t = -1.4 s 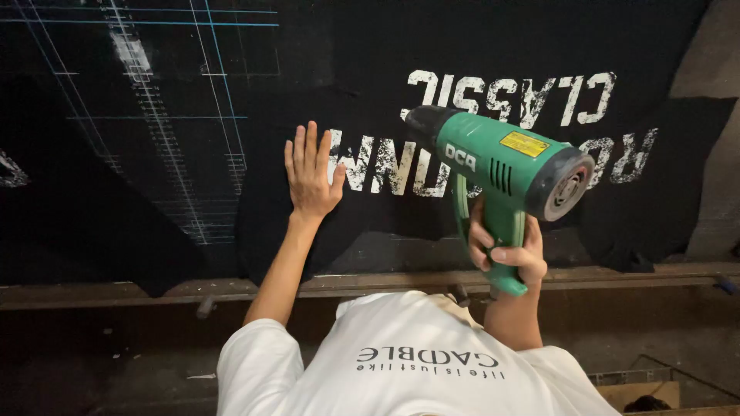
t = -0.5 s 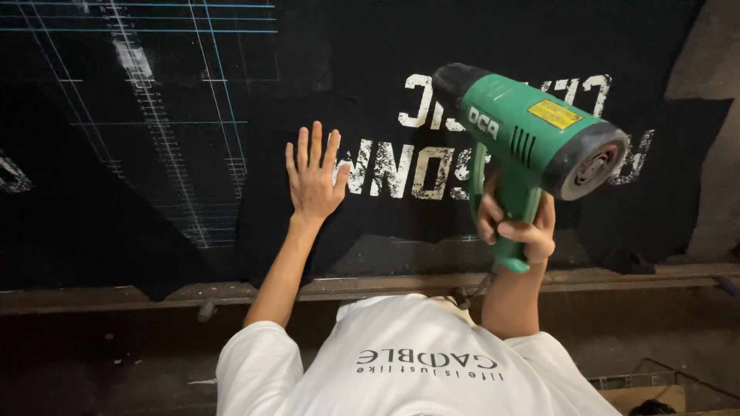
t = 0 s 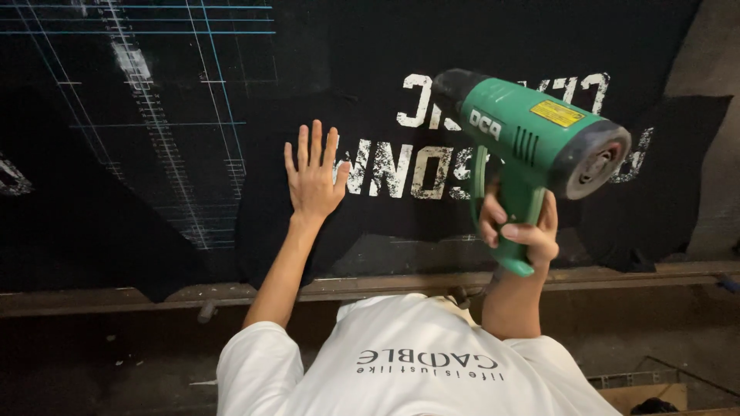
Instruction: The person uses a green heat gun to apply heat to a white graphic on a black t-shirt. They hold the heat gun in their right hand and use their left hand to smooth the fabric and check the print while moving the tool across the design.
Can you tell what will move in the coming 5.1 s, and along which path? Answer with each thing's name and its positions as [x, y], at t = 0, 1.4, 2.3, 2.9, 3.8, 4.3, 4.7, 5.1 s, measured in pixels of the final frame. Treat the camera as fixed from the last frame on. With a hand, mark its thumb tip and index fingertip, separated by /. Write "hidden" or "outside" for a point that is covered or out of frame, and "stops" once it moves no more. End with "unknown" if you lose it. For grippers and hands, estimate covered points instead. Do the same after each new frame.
green heat gun: [530, 136] [566, 154] [593, 158] [610, 186] [701, 150] outside [712, 261] [684, 280]
left hand: [348, 160]/[334, 129] [350, 159]/[336, 128] [412, 191]/[411, 161] [422, 202]/[426, 174] [424, 197]/[425, 171] [433, 200]/[435, 170] [441, 208]/[440, 178] [438, 198]/[441, 173]
right hand: [504, 231]/[496, 175] [531, 240]/[544, 180] [554, 241]/[572, 182] [585, 262]/[572, 225] [655, 224]/[648, 186] [690, 271]/[718, 242] [673, 334]/[671, 289] [666, 354]/[652, 305]

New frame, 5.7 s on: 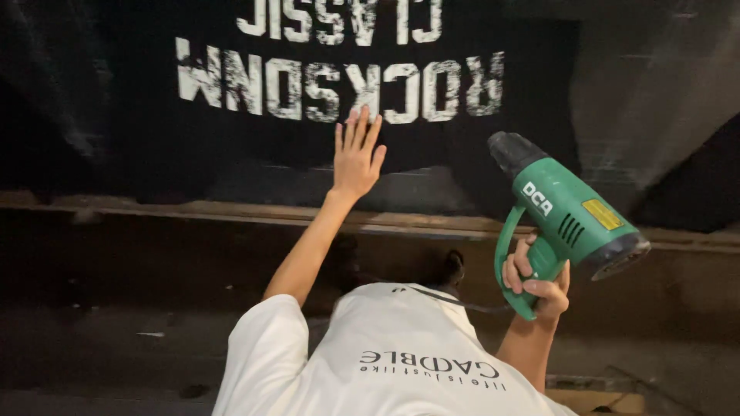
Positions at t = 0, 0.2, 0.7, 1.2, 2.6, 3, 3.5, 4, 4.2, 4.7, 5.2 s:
green heat gun: [567, 217] [516, 217] [450, 205] [428, 170] [390, 129] [378, 124] [341, 85] [338, 65] [333, 69] [323, 103] [322, 120]
left hand: [386, 145]/[380, 117] [363, 137]/[357, 109] [271, 114]/[257, 86] [208, 133]/[185, 107] [237, 89]/[222, 61] [242, 89]/[229, 61] [266, 79]/[252, 49] [265, 70]/[254, 39] [264, 74]/[253, 41] [257, 76]/[247, 42] [252, 58]/[242, 27]
right hand: [523, 288]/[528, 237] [476, 286]/[481, 236] [414, 267]/[415, 227] [394, 230]/[397, 193] [364, 187]/[371, 159] [354, 184]/[359, 160] [327, 143]/[328, 120] [323, 124]/[323, 105] [317, 128]/[320, 110] [309, 155]/[310, 133] [309, 174]/[308, 151]

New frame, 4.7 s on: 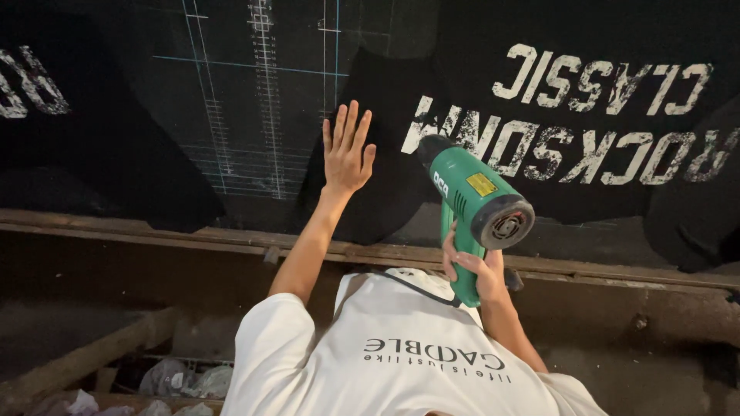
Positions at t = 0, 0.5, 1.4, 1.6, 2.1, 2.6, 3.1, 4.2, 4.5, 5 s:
green heat gun: [469, 194] [464, 210] [491, 167] [500, 161] [498, 183] [478, 203] [486, 205] [511, 165] [502, 166] [476, 194]
left hand: [375, 146]/[369, 112] [371, 127]/[368, 96] [366, 124]/[363, 97] [367, 124]/[363, 97] [367, 126]/[366, 98] [363, 126]/[361, 97] [369, 124]/[366, 98] [413, 141]/[391, 103] [383, 151]/[378, 130] [358, 136]/[364, 153]
right hand: [456, 251]/[449, 222] [451, 269]/[445, 240] [472, 233]/[464, 205] [478, 225]/[472, 200] [482, 246]/[473, 222] [471, 263]/[458, 237] [477, 263]/[466, 241] [494, 232]/[480, 200] [486, 240]/[472, 206] [470, 259]/[456, 226]

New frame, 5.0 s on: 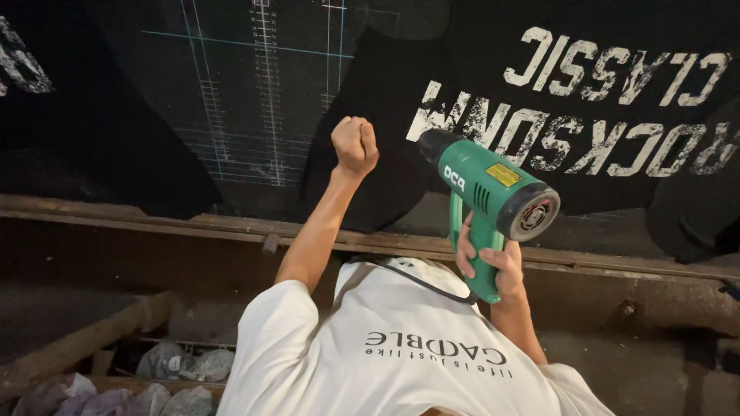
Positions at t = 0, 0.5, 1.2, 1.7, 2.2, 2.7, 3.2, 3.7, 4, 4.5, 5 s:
green heat gun: [487, 187] [495, 196] [522, 183] [545, 159] [546, 156] [533, 182] [543, 200] [537, 205] [544, 196] [559, 179] [572, 164]
left hand: [364, 123]/[370, 141] [370, 112]/[373, 137] [397, 107]/[395, 86] [421, 114]/[403, 77] [420, 114]/[404, 74] [410, 114]/[402, 79] [414, 113]/[405, 76] [423, 116]/[413, 84] [423, 122]/[413, 91] stops
right hand: [479, 254]/[465, 220] [484, 261]/[471, 231] [504, 246]/[491, 221] [522, 226]/[509, 196] [523, 226]/[509, 193] [517, 246]/[502, 218] [527, 262]/[512, 238] [525, 265]/[507, 242] [529, 258]/[513, 236] [540, 242]/[524, 211] [548, 232]/[533, 200]

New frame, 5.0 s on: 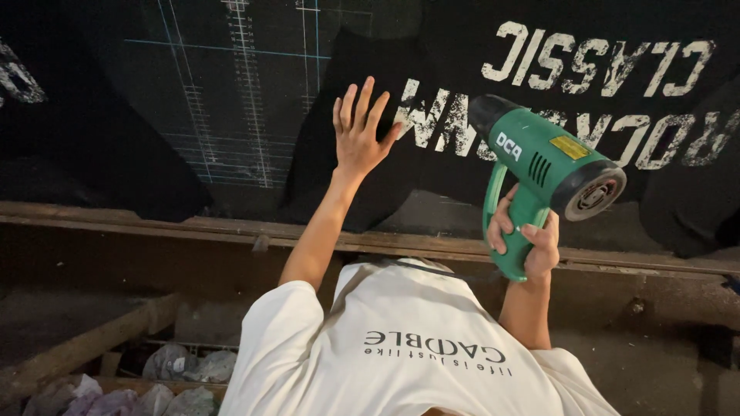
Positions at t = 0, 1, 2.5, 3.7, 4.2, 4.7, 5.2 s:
green heat gun: [543, 156] [536, 199] [570, 161] [535, 207] [559, 196] [580, 179] [584, 170]
left hand: [403, 121]/[387, 93] [397, 117]/[388, 87] [398, 118]/[388, 85] [396, 117]/[389, 88] [402, 144]/[398, 126] [427, 259]/[425, 268] [430, 268]/[419, 274]
right hand: [521, 225]/[508, 194] [525, 261]/[509, 238] [552, 229]/[533, 200] [531, 267]/[509, 243] [545, 261]/[526, 233] [561, 245]/[541, 214] [561, 234]/[542, 208]

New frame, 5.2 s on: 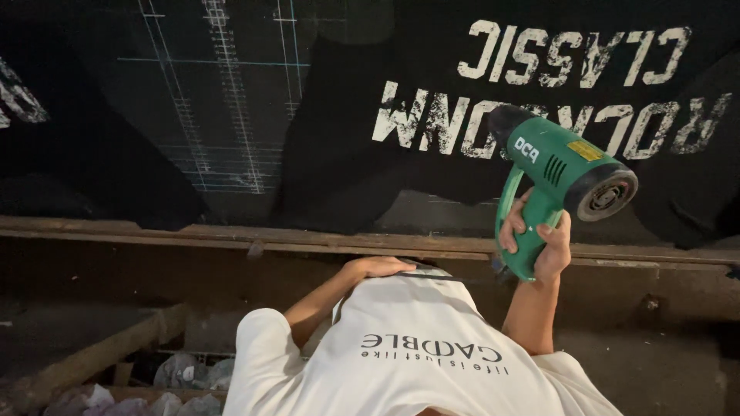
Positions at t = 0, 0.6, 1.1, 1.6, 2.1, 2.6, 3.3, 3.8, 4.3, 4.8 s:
green heat gun: [557, 159] [571, 173] [556, 198] [562, 201] [549, 201] [581, 178] [584, 158] [580, 188] [553, 199] [567, 176]
left hand: [420, 266]/[412, 273] [414, 260]/[410, 269] [407, 166]/[408, 141] [393, 130]/[387, 103] [395, 130]/[387, 104] [392, 131]/[384, 105] [394, 132]/[383, 106] [395, 133]/[384, 106] [396, 132]/[391, 106] [391, 135]/[388, 108]
right hand: [537, 224]/[519, 199] [553, 237]/[534, 211] [545, 262]/[526, 233] [549, 264]/[531, 237] [547, 264]/[524, 236] [570, 241]/[548, 213] [575, 226]/[547, 195] [573, 251]/[548, 223] [555, 260]/[527, 232] [559, 244]/[534, 213]

